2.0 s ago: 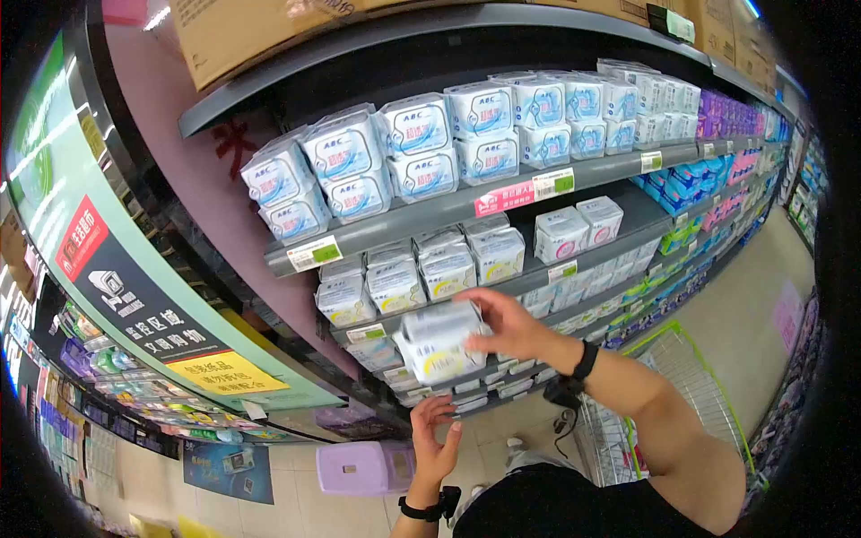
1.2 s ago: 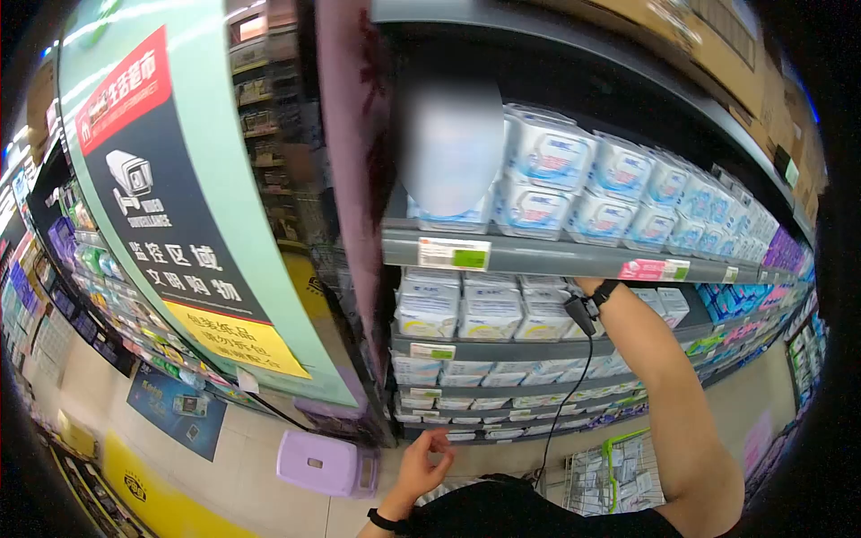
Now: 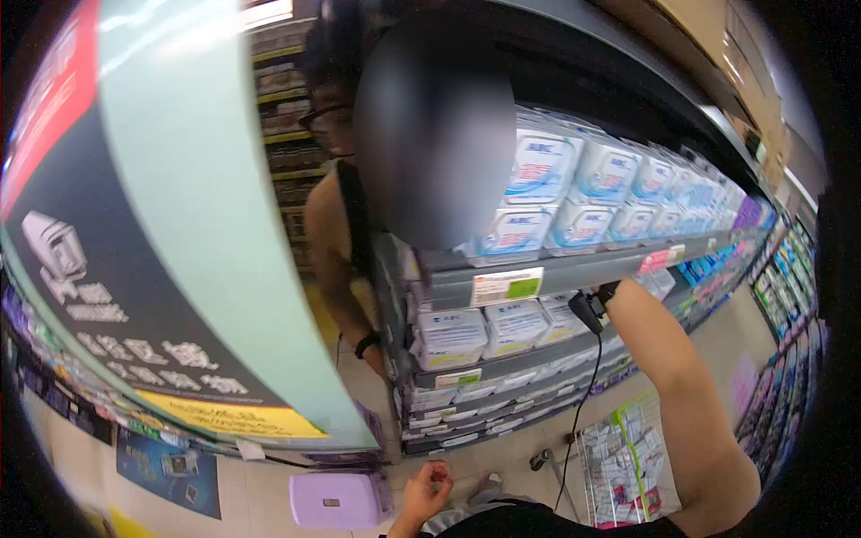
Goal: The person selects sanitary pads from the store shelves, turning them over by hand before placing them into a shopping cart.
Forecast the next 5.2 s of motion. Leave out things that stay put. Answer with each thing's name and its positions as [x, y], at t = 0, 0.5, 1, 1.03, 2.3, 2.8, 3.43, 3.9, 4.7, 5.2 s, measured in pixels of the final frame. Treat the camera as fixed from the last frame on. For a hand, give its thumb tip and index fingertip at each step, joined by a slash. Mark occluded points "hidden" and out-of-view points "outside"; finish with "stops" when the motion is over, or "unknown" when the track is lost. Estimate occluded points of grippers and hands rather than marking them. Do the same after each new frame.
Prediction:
white and yellow sanitary pad pack: hidden hidden hidden hidden [670, 434] [649, 439] [683, 447] [671, 487] [635, 433] [602, 316]
left hand: [451, 478]/[445, 466] [502, 477]/[496, 465] [618, 415]/[628, 392] [624, 406]/[635, 381] [661, 446]/[661, 441] [653, 432]/[641, 440] [678, 451]/[682, 433] [671, 481]/[665, 464] [637, 445]/[617, 416] [543, 458]/[541, 453]
right hand: [555, 257]/[554, 247] [626, 341]/[630, 330] [760, 437]/[761, 425] [769, 441]/[770, 430] [708, 480]/[707, 481] [679, 503]/[675, 507] [694, 479]/[696, 475] [677, 482]/[671, 471] [654, 431]/[651, 408] [629, 329]/[624, 282]

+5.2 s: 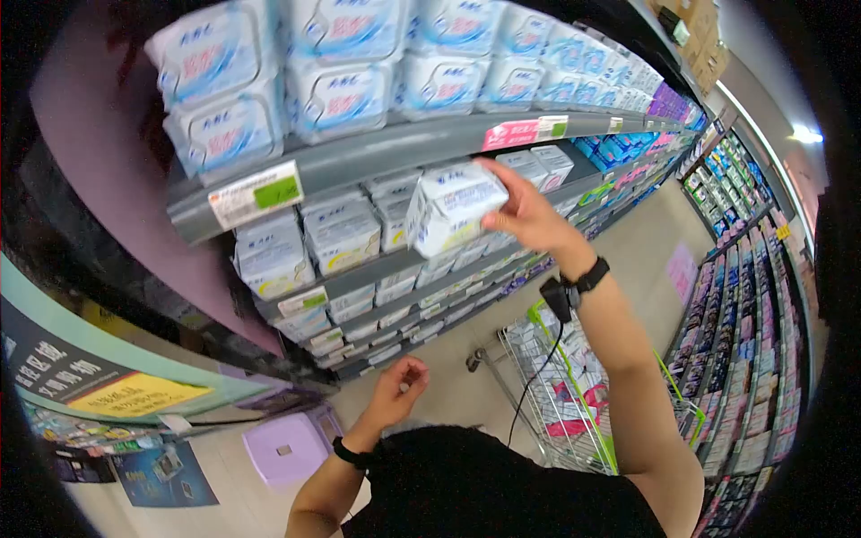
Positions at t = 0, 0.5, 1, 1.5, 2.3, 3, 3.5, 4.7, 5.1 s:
white and yellow sanitary pad pack: [455, 207] [397, 152] hidden hidden hidden hidden hidden hidden hidden
white and yellow sanitary pad pack: [555, 374] [555, 374] [555, 374] [555, 374] [555, 374] [555, 374] [555, 374] [584, 356] [563, 414]
left hand: [426, 379]/[424, 373] [391, 385]/[386, 378] [374, 390]/[371, 384] [411, 389]/[408, 385] [615, 418]/[613, 413] [625, 401]/[624, 398] [572, 367]/[571, 364] [617, 334]/[619, 337] [595, 404]/[596, 402]
right hand: [482, 222]/[474, 163] [420, 144]/[419, 122] [409, 138]/[411, 116] [447, 195]/[450, 172] [599, 432]/[597, 436] [609, 419]/[606, 426] [605, 398]/[600, 410] [638, 375]/[635, 368] [613, 408]/[601, 400]

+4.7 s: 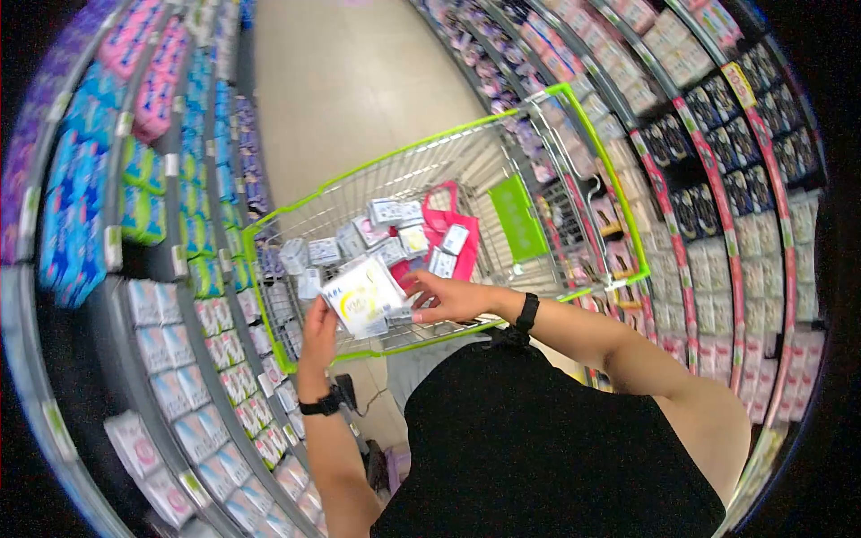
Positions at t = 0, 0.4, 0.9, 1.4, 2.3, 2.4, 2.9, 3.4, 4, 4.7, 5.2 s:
white and yellow sanitary pad pack: [363, 296] [431, 362] [393, 377] [236, 515] hidden hidden hidden hidden hidden hidden hidden
left hand: [334, 308]/[340, 293] [424, 414]/[423, 401] [426, 445]/[401, 441] outside/[346, 536] outside outside [335, 536]/[333, 536] [351, 503]/[347, 504] [444, 391]/[432, 397] [348, 283]/[341, 287] [378, 314]/[363, 322]
right hand: [414, 318]/[405, 283] [443, 393]/[424, 385] [427, 431]/[393, 402] outside [141, 515]/[130, 504] [145, 517]/[133, 507] [162, 530]/[148, 522] [277, 510]/[270, 505] [516, 351]/[522, 351] [500, 359]/[507, 366] [494, 361]/[509, 373]

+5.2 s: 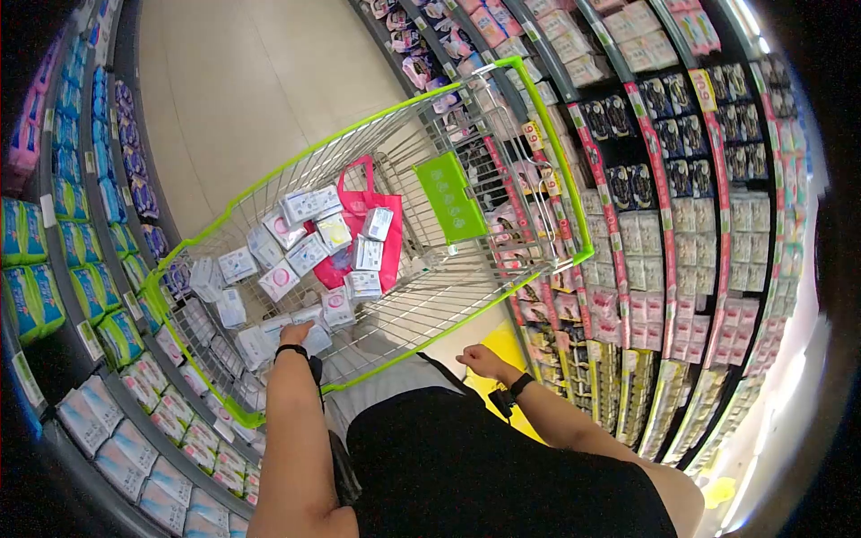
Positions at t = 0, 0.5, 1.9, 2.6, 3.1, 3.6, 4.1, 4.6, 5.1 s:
white and pink sanitary pad pack: [312, 332] [331, 331] [418, 536] outside hidden hidden hidden hidden hidden
left hand: [312, 322]/[296, 331] [323, 326]/[309, 312] [413, 534]/[386, 535] outside [366, 515]/[352, 513] [338, 504]/[328, 498] [331, 498]/[324, 492] unknown
right hand: [455, 358]/[470, 366] [456, 357]/[472, 353] [423, 512]/[390, 510] outside unknown

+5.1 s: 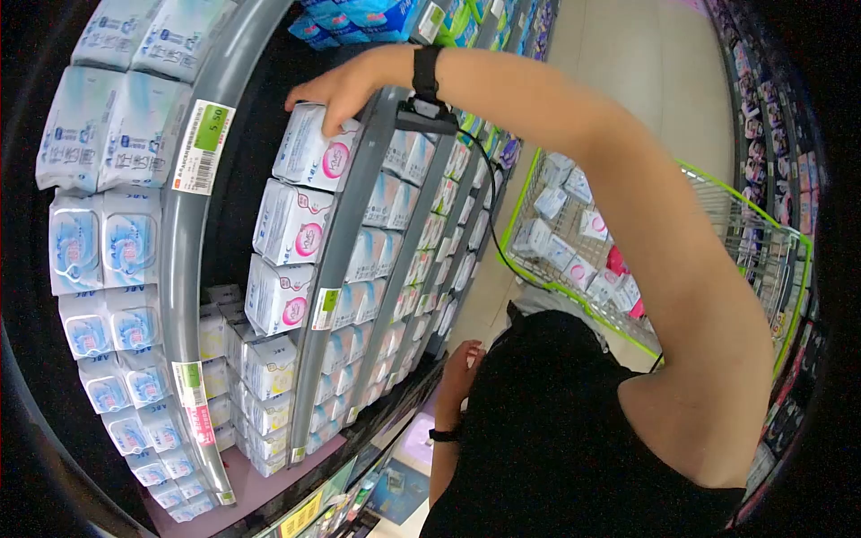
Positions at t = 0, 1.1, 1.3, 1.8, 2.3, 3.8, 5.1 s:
white and pink sanitary pad pack: hidden [580, 273] [580, 273] [558, 267] [556, 242] [379, 454] [370, 282]
left hand: [482, 352]/[478, 345] [308, 280]/[261, 249] [324, 269]/[279, 235] [318, 271]/[280, 239] [325, 276]/[269, 244] [390, 473]/[377, 476] [404, 431]/[379, 429]
right hand: [336, 137]/[289, 112] [572, 215]/[576, 224] [578, 261]/[584, 261] [558, 275]/[552, 265] [564, 275]/[558, 258] [381, 450]/[375, 426] [383, 299]/[330, 260]

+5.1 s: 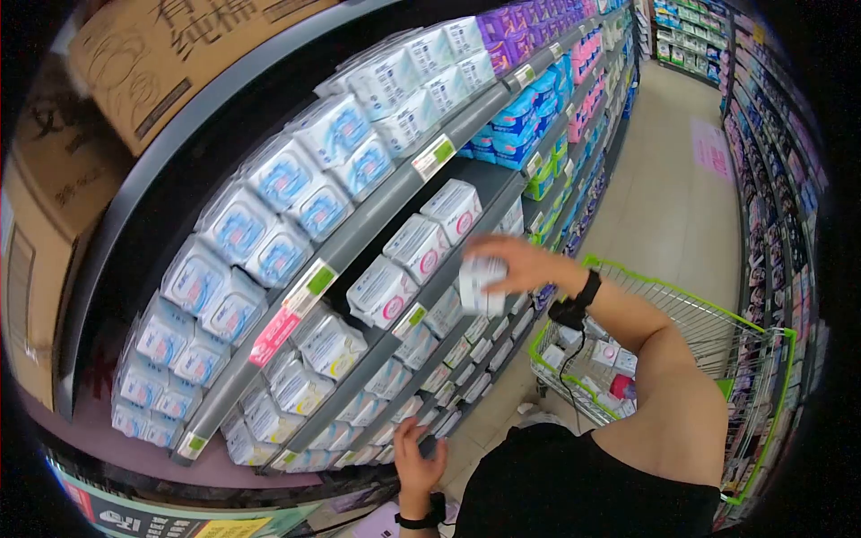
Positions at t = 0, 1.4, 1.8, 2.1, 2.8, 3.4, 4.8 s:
white and pink sanitary pad pack: [483, 284] [472, 176] [468, 181] [472, 185] [479, 178] stops
left hand: [441, 438]/[422, 427] [418, 301]/[392, 271] [421, 298]/[394, 268] [423, 298]/[396, 268] [456, 357]/[435, 340] [528, 480]/[525, 466] [572, 431]/[567, 420]
right hand: [489, 295]/[467, 259] [472, 169]/[471, 159] [477, 181]/[469, 169] [478, 170]/[469, 163] [549, 371]/[545, 366] [574, 450]/[579, 435] [603, 412]/[616, 399]

